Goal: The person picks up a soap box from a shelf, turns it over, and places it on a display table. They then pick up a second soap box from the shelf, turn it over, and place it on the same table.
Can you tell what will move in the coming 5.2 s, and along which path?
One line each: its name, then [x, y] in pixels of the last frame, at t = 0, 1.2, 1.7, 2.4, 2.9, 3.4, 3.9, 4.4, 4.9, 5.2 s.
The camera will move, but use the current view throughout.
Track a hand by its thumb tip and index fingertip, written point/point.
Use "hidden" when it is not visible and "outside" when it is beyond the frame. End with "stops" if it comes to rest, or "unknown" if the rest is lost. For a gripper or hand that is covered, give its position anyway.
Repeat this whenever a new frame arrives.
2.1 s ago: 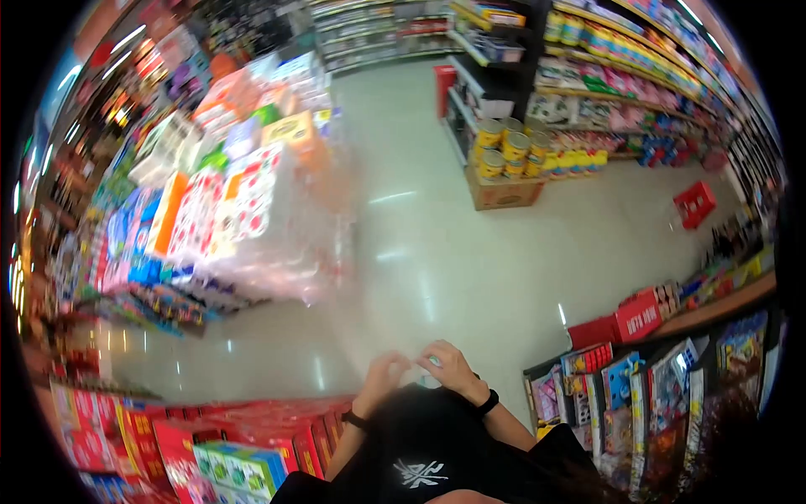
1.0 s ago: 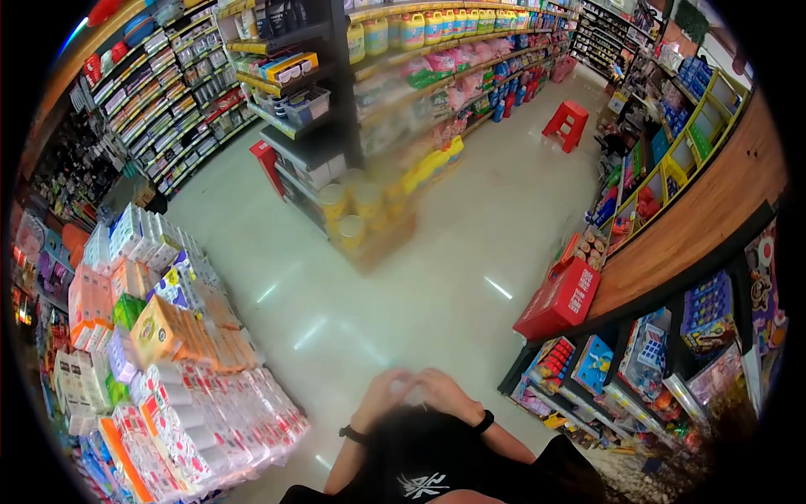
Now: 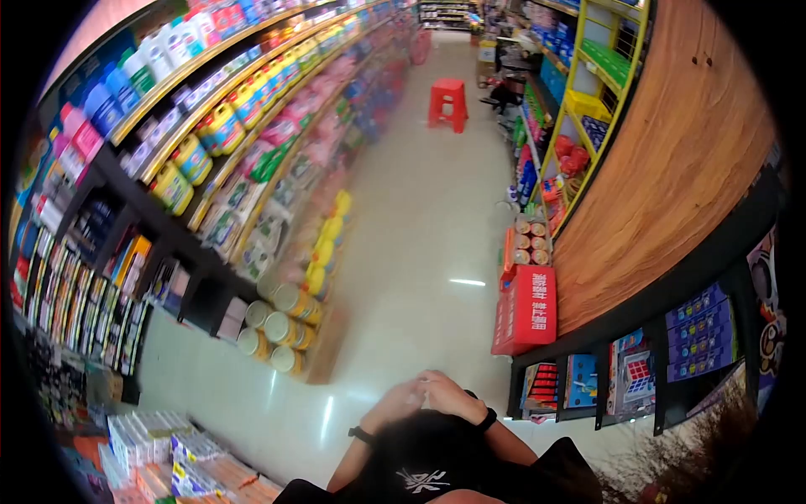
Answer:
left hand: [423, 396]/[425, 389] [446, 221]/[448, 226] [428, 185]/[431, 189] [430, 129]/[433, 133] [419, 120]/[422, 120] [405, 95]/[407, 95] [396, 94]/[398, 93] [399, 78]/[400, 79] [407, 62]/[408, 62] [401, 59]/[403, 59]
right hand: [428, 395]/[415, 392] [448, 226]/[439, 223] [430, 188]/[423, 189] [429, 131]/[425, 131] [432, 116]/[431, 117] [419, 89]/[416, 91] [410, 86]/[408, 87] [411, 73]/[409, 75] [417, 66]/[415, 68] [413, 65]/[412, 66]

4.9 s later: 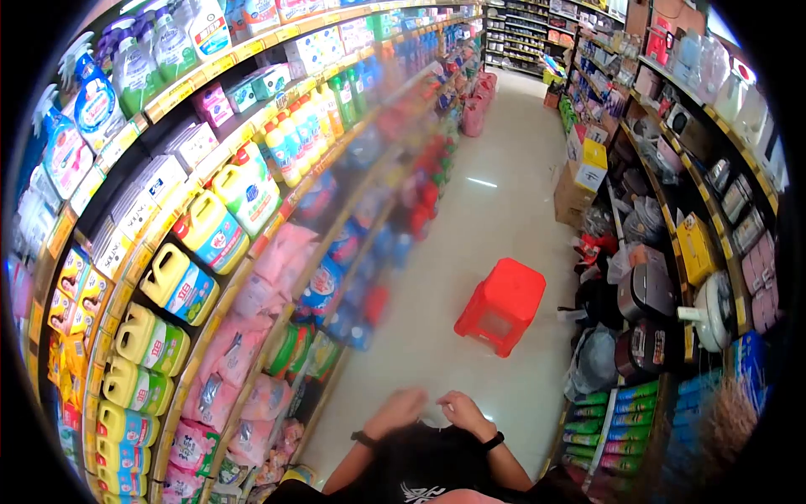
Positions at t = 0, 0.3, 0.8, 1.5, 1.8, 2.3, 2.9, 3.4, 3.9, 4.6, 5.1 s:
green soap box: [273, 81] [273, 81] [273, 81] [273, 81] [273, 81] [270, 86] [271, 88] [272, 87] [275, 84] [305, 243] [327, 371]
left hand: [418, 406]/[422, 397] [408, 365]/[414, 357] [369, 278]/[370, 272] [285, 97]/[280, 90] [279, 82]/[262, 83] [279, 83]/[262, 86] [273, 85]/[256, 89] [278, 89]/[258, 87] [277, 92]/[262, 71] [325, 240]/[287, 244] [340, 360]/[323, 384]
right hand: [445, 406]/[439, 403] [439, 376]/[436, 375] [410, 294]/[407, 296] [313, 98]/[307, 90] [288, 75]/[285, 62] [281, 80]/[277, 72] [281, 80]/[281, 74] [284, 89]/[288, 79] [285, 90]/[280, 63] [324, 241]/[297, 231] [345, 357]/[308, 362]

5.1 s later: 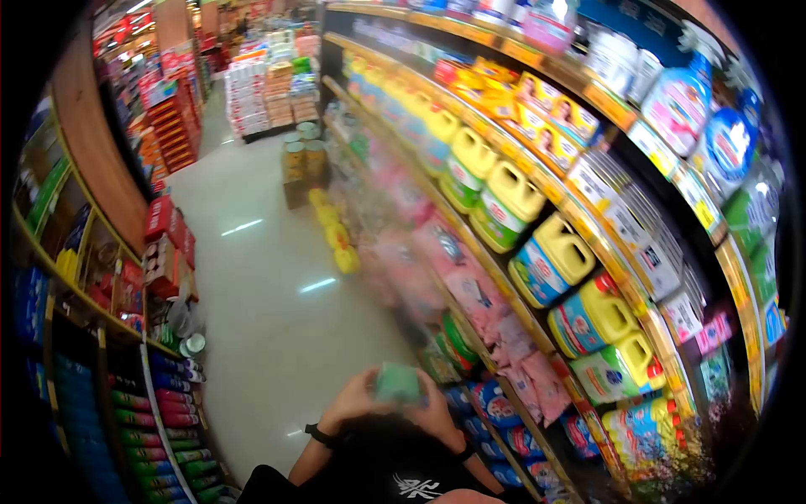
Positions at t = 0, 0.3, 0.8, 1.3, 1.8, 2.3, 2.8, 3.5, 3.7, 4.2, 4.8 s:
green soap box: [397, 384] [352, 356] [335, 312] [317, 248] [296, 214] [265, 175] [226, 165] [214, 139] [214, 136] [208, 123] [195, 109]
left hand: [396, 404]/[388, 372] [363, 369]/[336, 348] [339, 319]/[320, 300] [314, 244]/[302, 242] [285, 214]/[282, 216] [253, 175]/[250, 173] [221, 157]/[219, 160] [211, 136]/[210, 137] [210, 132]/[209, 135] [206, 123]/[206, 124] [194, 111]/[192, 110]
right hand: [396, 409]/[415, 373] [347, 387]/[365, 348] [329, 335]/[341, 298] [317, 267]/[325, 242] [299, 226]/[308, 207] [274, 176]/[275, 172] [230, 164]/[233, 162] [213, 142]/[222, 138] [213, 139]/[222, 135] [206, 122]/[214, 118] [193, 109]/[200, 103]

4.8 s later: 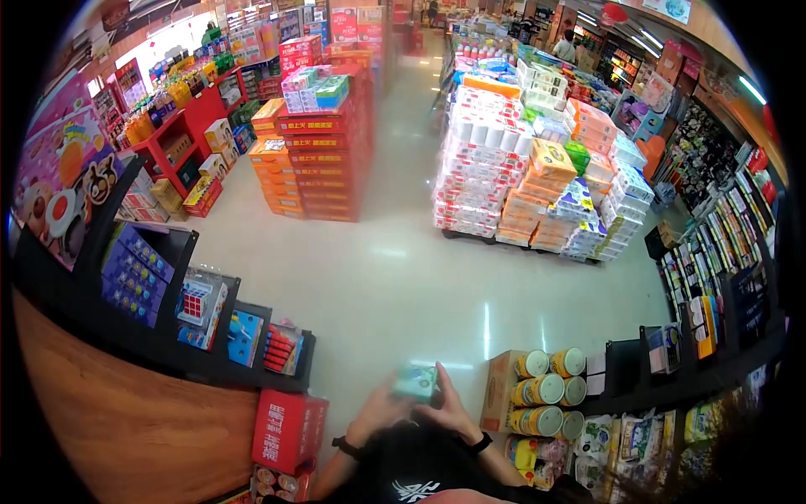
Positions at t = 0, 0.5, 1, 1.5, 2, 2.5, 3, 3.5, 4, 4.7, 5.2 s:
green soap box: [414, 382] [406, 294] [405, 227] [392, 179] [364, 138] [351, 121] [347, 97] [335, 81] [323, 74] stops
left hand: [412, 398]/[402, 365] [398, 309]/[390, 284] [393, 245]/[385, 226] [386, 193]/[377, 176] [357, 146]/[352, 141] [346, 129]/[343, 123] [341, 108]/[337, 105] [331, 91]/[325, 89] [330, 83]/[320, 78] [326, 76]/[319, 75] [323, 74]/[318, 75]
right hand: [414, 406]/[436, 362] [406, 311]/[424, 279] [408, 225]/[418, 213] [391, 191]/[401, 164] [362, 143]/[371, 133] [350, 128]/[359, 115] [347, 96]/[355, 87] [337, 80]/[340, 71] [324, 77]/[331, 70] stops

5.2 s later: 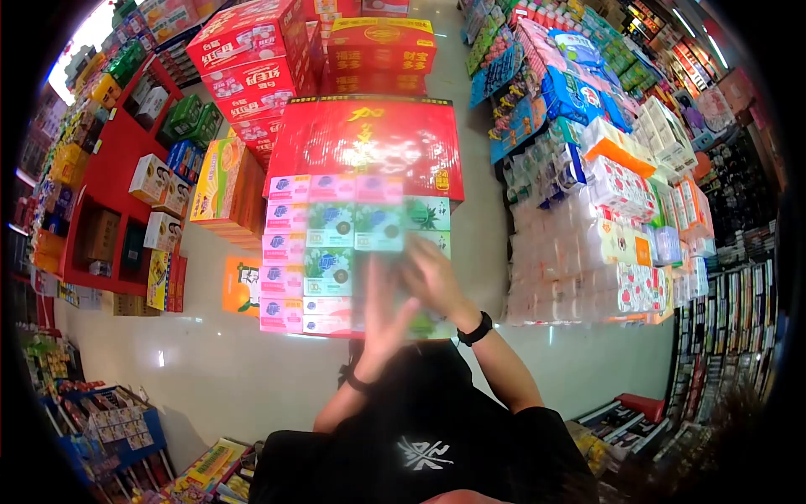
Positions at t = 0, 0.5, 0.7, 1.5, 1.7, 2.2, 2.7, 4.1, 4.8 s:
left hand: [416, 300]/[375, 255] [418, 308]/[380, 257] [418, 307]/[386, 259] [410, 302]/[387, 277] [415, 313]/[399, 290] [489, 449]/[491, 438] [514, 494]/[520, 491] outside outside
right hand: [403, 268]/[406, 232] [401, 272]/[403, 229] [402, 271]/[405, 229] [404, 276]/[404, 242] [434, 303]/[441, 280] [489, 451]/[490, 445] [510, 493]/[516, 488] unknown

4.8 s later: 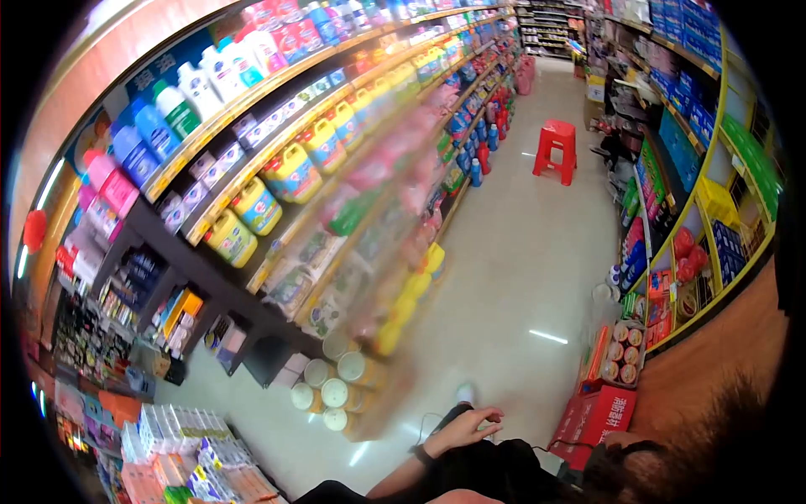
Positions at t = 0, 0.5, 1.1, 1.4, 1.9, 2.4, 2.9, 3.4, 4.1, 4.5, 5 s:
left hand: [500, 426]/[501, 414] [506, 335]/[508, 326] [494, 242]/[493, 237] [503, 208]/[501, 205] [518, 158]/[517, 157] [520, 142]/[521, 143] [511, 117]/[511, 117] [511, 105]/[510, 106] [486, 58]/[484, 56] [452, 29]/[449, 27] [441, 30]/[439, 32]

